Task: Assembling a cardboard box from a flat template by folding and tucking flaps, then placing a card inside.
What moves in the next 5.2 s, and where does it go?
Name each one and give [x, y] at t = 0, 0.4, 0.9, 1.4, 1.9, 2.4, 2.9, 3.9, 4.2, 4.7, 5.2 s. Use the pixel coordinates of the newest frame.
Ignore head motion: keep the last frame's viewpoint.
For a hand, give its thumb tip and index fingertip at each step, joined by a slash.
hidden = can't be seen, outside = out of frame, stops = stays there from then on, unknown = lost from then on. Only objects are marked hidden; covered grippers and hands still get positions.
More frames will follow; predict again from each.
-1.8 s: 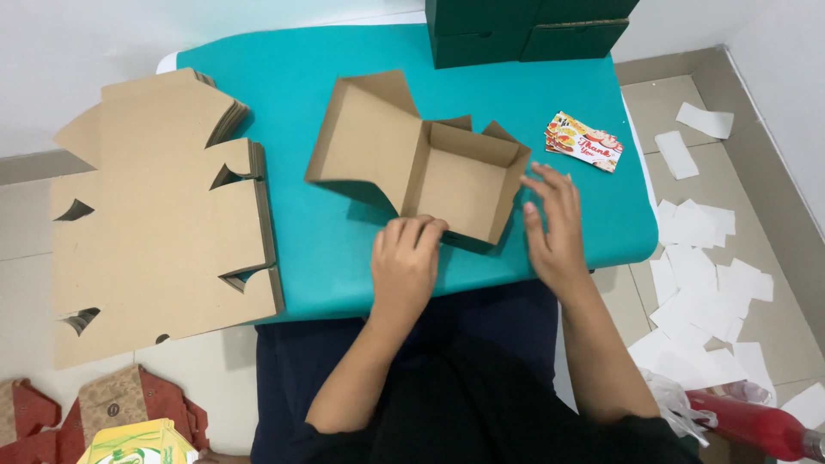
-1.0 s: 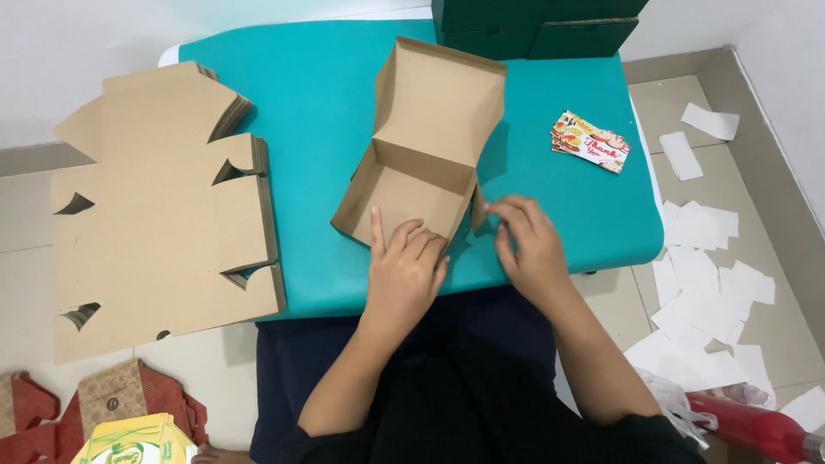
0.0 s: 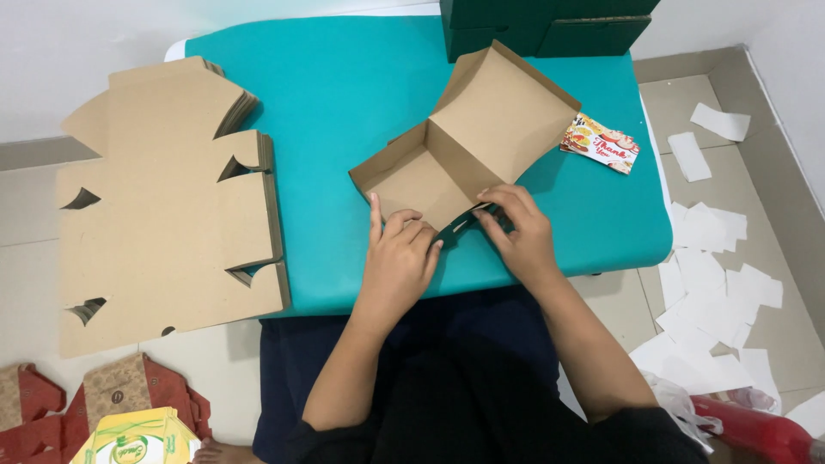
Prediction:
thank-you card: [603, 146] [603, 146] [603, 146] [603, 146] [603, 146] [603, 146] [603, 146] [603, 138] [470, 193] [450, 197] [449, 186]
left hand: [442, 240]/[436, 236] [441, 242]/[435, 237] [440, 244]/[434, 238] [422, 240]/[421, 230] [437, 238]/[429, 235] [440, 240]/[433, 245] [445, 255]/[431, 215] [429, 244]/[422, 211] [426, 245]/[419, 206] [436, 254]/[423, 211] [432, 272]/[403, 218]
right hand: [478, 208]/[479, 196] [473, 212]/[467, 206] [461, 223]/[459, 221] [460, 223]/[458, 222] [461, 222]/[460, 222] [464, 227]/[451, 220] [525, 200]/[508, 213] [609, 158]/[602, 152] [489, 204]/[478, 193] [461, 200]/[452, 192] [691, 257]/[693, 247]

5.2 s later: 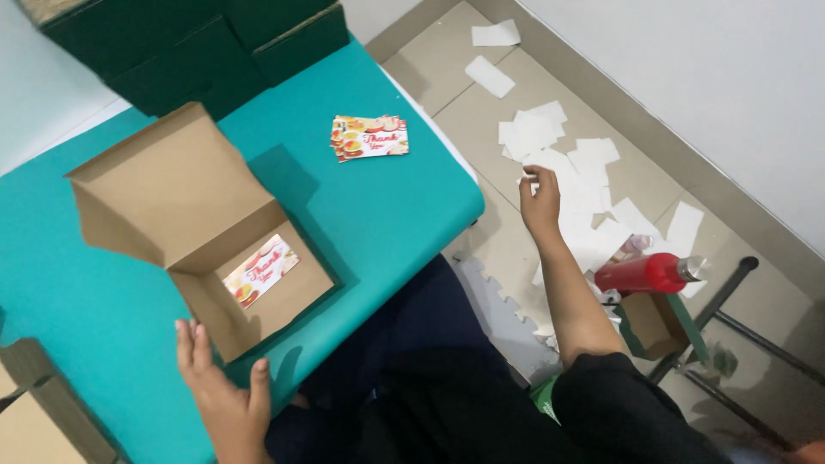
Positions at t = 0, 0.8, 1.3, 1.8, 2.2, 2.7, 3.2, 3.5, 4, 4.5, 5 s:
green and brown cardboard box: [213, 235] [213, 235] [213, 235] [213, 235] [217, 211] [247, 256] [252, 254] [259, 252] stops
white paper slip: hidden [566, 189] [79, 344] outside stops
left hand: [261, 363]/[199, 327] [252, 340]/[190, 301] [280, 331]/[216, 294] [172, 342]/[122, 298] [67, 275]/[92, 220] [176, 318]/[145, 278] [178, 319]/[140, 273] [186, 319]/[147, 272] stops
right hand: [527, 179]/[524, 169] [563, 202]/[566, 198] [273, 303]/[264, 287] [242, 159]/[248, 162] [224, 105]/[208, 88] [292, 212]/[256, 183] [300, 213]/[264, 184] [303, 224]/[271, 188] [310, 211]/[273, 184] [311, 208]/[274, 185] [317, 218]/[277, 190]

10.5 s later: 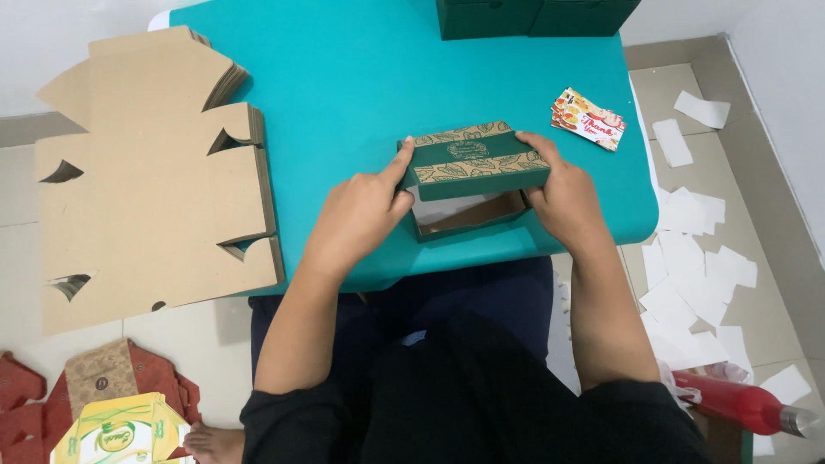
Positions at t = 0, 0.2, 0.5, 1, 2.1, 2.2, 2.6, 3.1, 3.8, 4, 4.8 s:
left hand: [398, 194]/[409, 148] [403, 196]/[408, 150] [417, 202]/[408, 138] [417, 204]/[399, 147] [427, 234]/[398, 156] [424, 234]/[397, 155] [420, 234]/[396, 156] [427, 228]/[391, 153] [434, 227]/[392, 157] [435, 227]/[395, 157] [433, 215]/[425, 164]
right hand: [532, 177]/[521, 134] [529, 174]/[521, 135] [528, 173]/[522, 135] [458, 180]/[427, 163] [414, 193]/[406, 189] [415, 193]/[408, 189] [415, 192]/[411, 188] [410, 202]/[406, 191] [429, 198]/[421, 194] [419, 211]/[418, 199] [541, 185]/[531, 130]

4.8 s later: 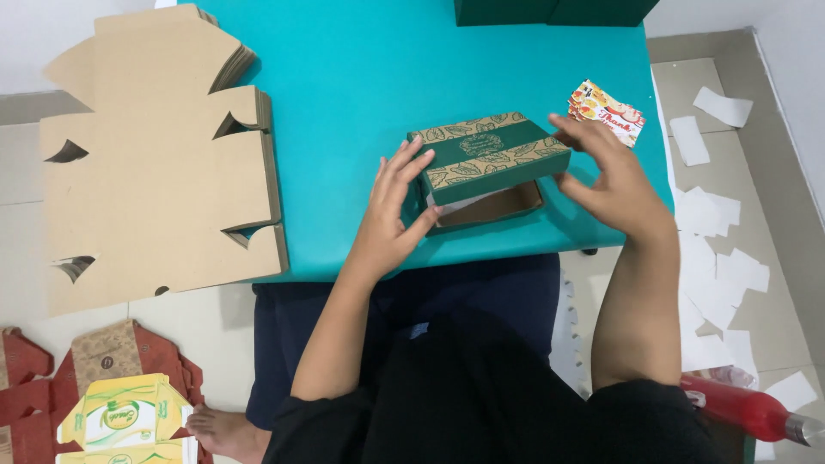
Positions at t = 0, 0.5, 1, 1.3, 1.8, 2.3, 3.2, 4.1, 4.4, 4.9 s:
left hand: [444, 206]/[438, 152] [430, 183]/[433, 136] [428, 184]/[433, 141] [423, 180]/[429, 137] [421, 175]/[431, 135] [409, 175]/[429, 145] [536, 229]/[536, 179] [530, 215]/[524, 176] [533, 215]/[526, 176] [537, 238]/[536, 204]
right hand: [557, 178]/[549, 120] [541, 188]/[533, 125] [543, 176]/[536, 117] [539, 172]/[530, 111] [539, 153]/[528, 104] [552, 128]/[525, 121] [524, 183]/[527, 123] [535, 138]/[521, 107] [528, 146]/[521, 109] [517, 170]/[518, 132]

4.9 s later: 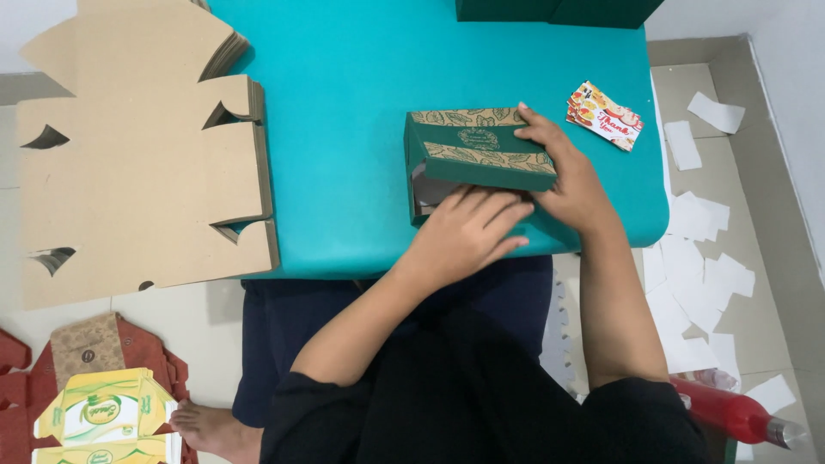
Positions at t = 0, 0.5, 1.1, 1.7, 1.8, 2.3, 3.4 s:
left hand: [529, 243]/[530, 208] [408, 187]/[390, 133] [411, 184]/[404, 135] [404, 183]/[403, 145] [400, 182]/[404, 145] [406, 182]/[406, 144] [428, 216]/[439, 197]
right hand: [512, 173]/[514, 134] [537, 182]/[525, 132] [460, 180]/[450, 130] [432, 182]/[405, 169] [428, 181]/[406, 168] [419, 212]/[394, 181] [509, 219]/[496, 186]

